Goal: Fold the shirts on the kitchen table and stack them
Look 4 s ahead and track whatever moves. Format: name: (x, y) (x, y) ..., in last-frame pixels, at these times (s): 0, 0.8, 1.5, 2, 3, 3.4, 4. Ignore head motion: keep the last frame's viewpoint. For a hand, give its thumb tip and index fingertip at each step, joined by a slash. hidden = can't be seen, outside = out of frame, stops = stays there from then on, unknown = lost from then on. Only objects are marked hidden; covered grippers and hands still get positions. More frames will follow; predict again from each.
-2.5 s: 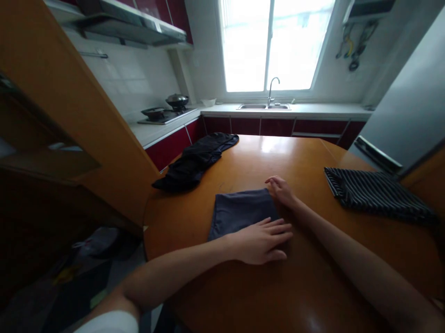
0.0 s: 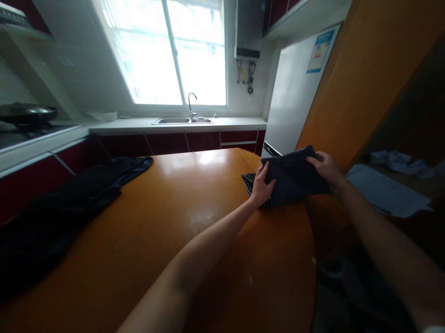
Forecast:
folded gray-blue shirt: (295, 177) (275, 185) stops
left hand: (273, 180)/(267, 160) (260, 183)/(252, 174) (276, 201)/(274, 188) (273, 214)/(273, 199) (167, 240)/(175, 231) (162, 239)/(169, 225) (164, 244)/(171, 229)
right hand: (305, 157)/(307, 158) (280, 171)/(280, 175) (274, 170)/(276, 165) (256, 176)/(259, 171) (231, 205)/(238, 194) (188, 231)/(192, 215) (193, 234)/(193, 221)

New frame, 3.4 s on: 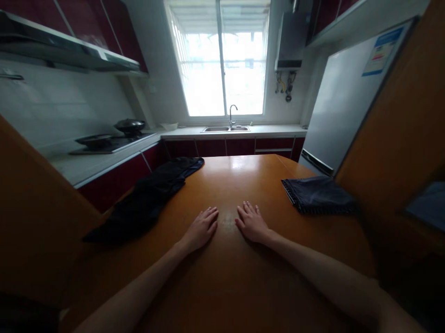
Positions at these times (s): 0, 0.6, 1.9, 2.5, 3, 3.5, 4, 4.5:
black polo shirt: (159, 188) (159, 188) (160, 187) (166, 191) (168, 191) (169, 188) (200, 188) (208, 193)
left hand: (217, 220)/(221, 211) (218, 224)/(222, 214) (128, 205)/(128, 203) (188, 213)/(191, 206) (143, 206)/(132, 208) (139, 199)/(139, 188) (240, 220)/(246, 218) (196, 203)/(198, 198)
right hand: (236, 218)/(238, 206) (240, 222)/(238, 211) (240, 222)/(239, 212) (241, 222)/(239, 212) (240, 222)/(238, 213) (240, 222)/(238, 212) (257, 199)/(254, 194) (240, 206)/(236, 199)

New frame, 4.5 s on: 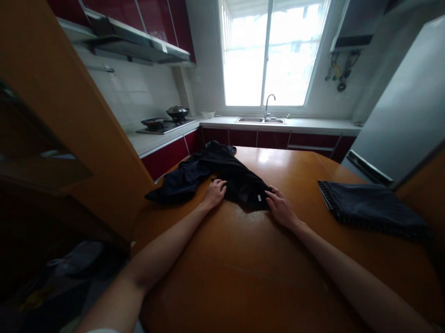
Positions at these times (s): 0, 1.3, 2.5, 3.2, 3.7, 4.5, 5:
black polo shirt: (236, 179) (240, 194) (243, 191) (262, 192) stops
right hand: (268, 198)/(264, 191) (267, 207)/(262, 217) (248, 186)/(248, 184) (317, 203)/(312, 199) (301, 200)/(300, 202) (315, 203)/(315, 200) (319, 200)/(319, 203)

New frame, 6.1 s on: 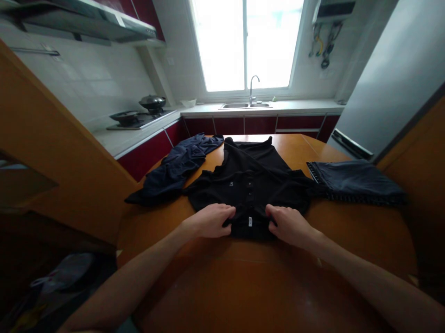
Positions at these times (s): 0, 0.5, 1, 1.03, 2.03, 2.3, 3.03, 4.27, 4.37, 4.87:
black polo shirt: (249, 181) (251, 182) (254, 209) (254, 209) (250, 223) (251, 229) (252, 224) (255, 214) (256, 213) (255, 209)
left hand: (229, 227)/(232, 223) (231, 237)/(236, 238) (229, 263)/(246, 254) (232, 247)/(245, 239) (196, 218)/(189, 220) (200, 191)/(192, 195) (225, 157)/(222, 156) (221, 150)/(220, 148) (220, 150)/(219, 147) (249, 158)/(247, 152)
right hand: (273, 223)/(269, 220) (280, 245)/(276, 239) (290, 286)/(278, 281) (283, 272)/(274, 269) (306, 218)/(304, 217) (299, 190)/(303, 191) (274, 153)/(275, 150) (288, 146)/(288, 145) (288, 145)/(289, 144) (266, 151)/(268, 146)

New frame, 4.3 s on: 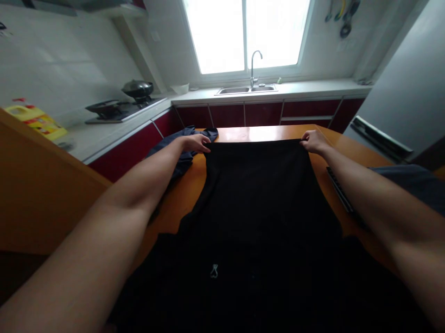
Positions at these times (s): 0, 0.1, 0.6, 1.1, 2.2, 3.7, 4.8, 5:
left hand: (213, 151)/(211, 147) (211, 149)/(210, 145) (249, 160)/(247, 151) (231, 152)/(227, 145) (234, 197)/(232, 182) (226, 165)/(219, 157) (256, 160)/(254, 151) (249, 159)/(246, 152)
right hand: (300, 143)/(301, 141) (300, 142)/(301, 140) (271, 150)/(274, 143) (285, 148)/(292, 142) (277, 191)/(278, 177) (277, 239)/(281, 214) (269, 155)/(273, 147) (275, 154)/(283, 148)

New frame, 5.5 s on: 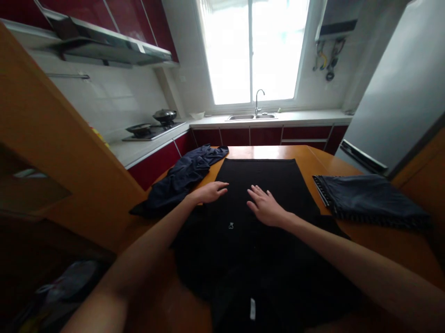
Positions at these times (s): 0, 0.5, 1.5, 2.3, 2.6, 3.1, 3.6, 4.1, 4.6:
black polo shirt: (261, 227) (261, 227) (265, 232) (264, 233) stops
left hand: (228, 190)/(231, 185) (198, 210)/(198, 204) (197, 220)/(196, 208) (210, 210)/(217, 200) (202, 203)/(207, 200) (209, 206)/(211, 202) (221, 212)/(227, 206) (226, 218)/(228, 201) (218, 206)/(220, 194)
right hand: (248, 202)/(246, 190) (219, 237)/(216, 221) (220, 236)/(217, 222) (219, 229)/(215, 212) (220, 234)/(216, 234) (232, 221)/(225, 220) (234, 227)/(226, 223) (228, 230)/(218, 229) (214, 259)/(205, 259)

